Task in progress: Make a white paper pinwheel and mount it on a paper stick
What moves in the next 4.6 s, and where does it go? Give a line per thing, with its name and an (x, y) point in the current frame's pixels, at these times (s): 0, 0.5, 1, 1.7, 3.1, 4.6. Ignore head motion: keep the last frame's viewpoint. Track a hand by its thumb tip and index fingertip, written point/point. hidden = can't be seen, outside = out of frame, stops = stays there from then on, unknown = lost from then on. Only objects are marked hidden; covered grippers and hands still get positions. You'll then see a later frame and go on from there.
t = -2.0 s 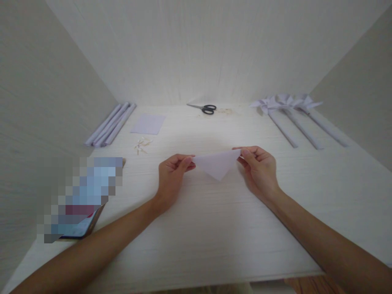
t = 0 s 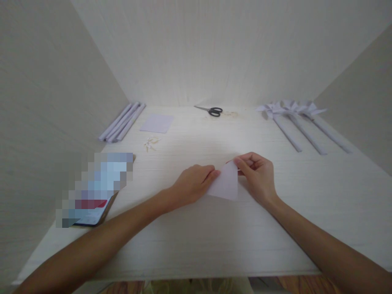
white square paper sheet: (226, 183) (224, 190) (226, 189) (225, 188) (225, 186) (235, 181)
left hand: (220, 171)/(211, 182) (223, 175)/(214, 185) (223, 176)/(214, 184) (225, 177)/(211, 189) (220, 177)/(206, 187) (220, 176)/(211, 188)
right hand: (235, 159)/(235, 162) (232, 160)/(233, 165) (234, 160)/(233, 164) (235, 161)/(238, 165) (231, 164)/(228, 164) (236, 161)/(249, 178)

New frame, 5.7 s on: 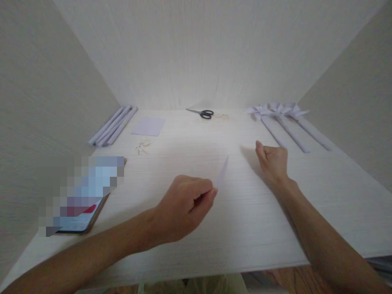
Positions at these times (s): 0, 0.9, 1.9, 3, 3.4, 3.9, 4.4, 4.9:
white square paper sheet: (221, 174) (230, 189) (219, 171) (219, 164) (210, 160) (202, 169) (206, 176) (206, 179)
left hand: (216, 188)/(198, 204) (221, 198)/(210, 211) (197, 166)/(192, 172) (186, 150)/(171, 163) (189, 144)/(193, 152) (192, 153)/(191, 158) (197, 158)/(196, 165) (201, 160)/(203, 163)
right hand: (255, 143)/(266, 163) (233, 157)/(244, 175) (230, 158)/(232, 163) (239, 158)/(237, 151) (232, 157)/(229, 151) (227, 157)/(231, 149) (225, 160)/(229, 152) (214, 176)/(217, 167)

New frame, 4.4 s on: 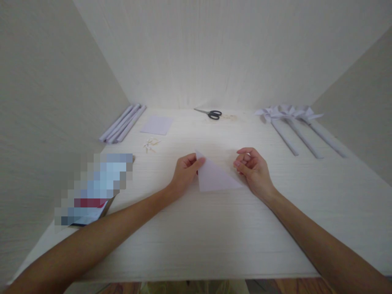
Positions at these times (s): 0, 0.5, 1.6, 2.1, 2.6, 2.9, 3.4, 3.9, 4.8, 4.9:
white square paper sheet: (214, 177) (214, 180) (224, 191) (226, 193) (227, 187) (225, 188) (215, 178) (221, 166) (217, 172) (216, 172)
left hand: (206, 159)/(204, 166) (210, 161)/(211, 164) (209, 164)/(196, 174) (205, 163)/(193, 174) (203, 158)/(211, 166) (209, 164)/(215, 166) (202, 154)/(205, 158) (203, 156)/(203, 160) (212, 164)/(211, 166) (211, 164)/(211, 166)
right hand: (234, 162)/(238, 154) (223, 178)/(225, 169) (231, 180)/(235, 172) (235, 183)/(236, 173) (233, 178)/(233, 169) (232, 179)/(231, 171) (227, 193)/(220, 163) (230, 168)/(224, 162) (219, 174)/(219, 165) (219, 175)/(219, 164)

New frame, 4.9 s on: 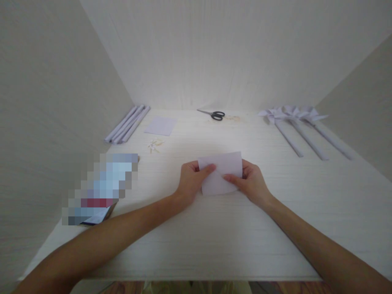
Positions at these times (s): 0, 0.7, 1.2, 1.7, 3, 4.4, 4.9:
white square paper sheet: (220, 173) (217, 179) (216, 183) (217, 189) (225, 192) (226, 182) (231, 196)
left hand: (216, 165)/(215, 166) (216, 166)/(213, 167) (218, 176)/(215, 181) (220, 186)/(219, 193) (222, 168)/(223, 175) (226, 178)/(224, 183) (233, 194)/(228, 199)
right hand: (224, 176)/(223, 165) (234, 188)/(218, 185) (226, 196)/(217, 193) (223, 181)/(228, 189) (224, 181)/(228, 182) (226, 174)/(233, 184) (239, 171)/(234, 171)

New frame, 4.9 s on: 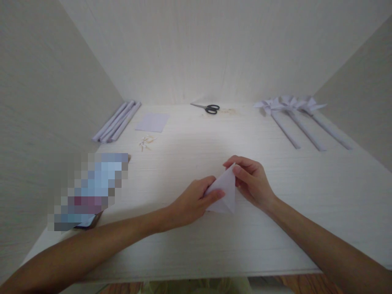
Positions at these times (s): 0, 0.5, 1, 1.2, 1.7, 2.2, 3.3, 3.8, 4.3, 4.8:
white square paper sheet: (224, 193) (224, 194) (224, 195) (224, 195) (225, 195) (224, 193) (223, 191) (223, 193) (215, 167) (201, 172)
left hand: (226, 190)/(222, 195) (226, 191)/(221, 197) (226, 191)/(222, 196) (226, 190)/(222, 196) (227, 191)/(221, 199) (226, 189)/(220, 197) (225, 189)/(216, 196) (226, 189)/(220, 196) (202, 155)/(200, 157) (190, 148)/(197, 151)
right hand: (231, 166)/(226, 166) (228, 166)/(228, 170) (229, 166)/(228, 169) (230, 165)/(228, 169) (231, 165)/(229, 170) (228, 166)/(226, 171) (231, 164)/(222, 168) (227, 165)/(224, 175) (236, 158)/(236, 164) (223, 183)/(233, 190)

